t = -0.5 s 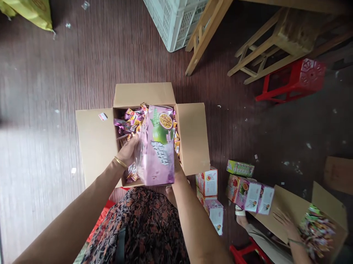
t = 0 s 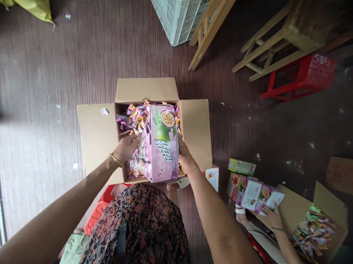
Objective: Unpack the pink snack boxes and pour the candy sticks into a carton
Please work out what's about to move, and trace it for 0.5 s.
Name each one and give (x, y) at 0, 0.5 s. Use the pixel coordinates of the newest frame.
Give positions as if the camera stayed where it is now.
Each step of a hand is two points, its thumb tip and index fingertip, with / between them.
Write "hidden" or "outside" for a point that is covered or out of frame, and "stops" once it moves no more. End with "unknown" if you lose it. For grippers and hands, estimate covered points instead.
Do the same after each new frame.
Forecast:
purple passion fruit snack box: (162, 143) (155, 158)
left hand: (143, 139)/(137, 145) (150, 125)/(149, 126)

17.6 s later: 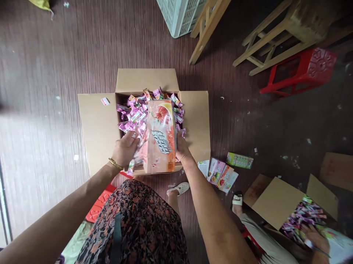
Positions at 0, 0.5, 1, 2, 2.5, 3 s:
pink grapefruit snack box: (159, 136) (166, 141) (173, 146) (180, 146) (180, 149) (187, 149)
left hand: (139, 140)/(136, 141) (141, 132)/(138, 135) (147, 133)/(146, 134) (149, 130)/(153, 128) (161, 146)/(163, 142) (165, 146)/(168, 143)
right hand: (179, 130)/(166, 131) (181, 127)/(167, 128) (190, 130)/(169, 134) (185, 149)/(205, 129) (190, 146)/(202, 129) (198, 146)/(208, 130)

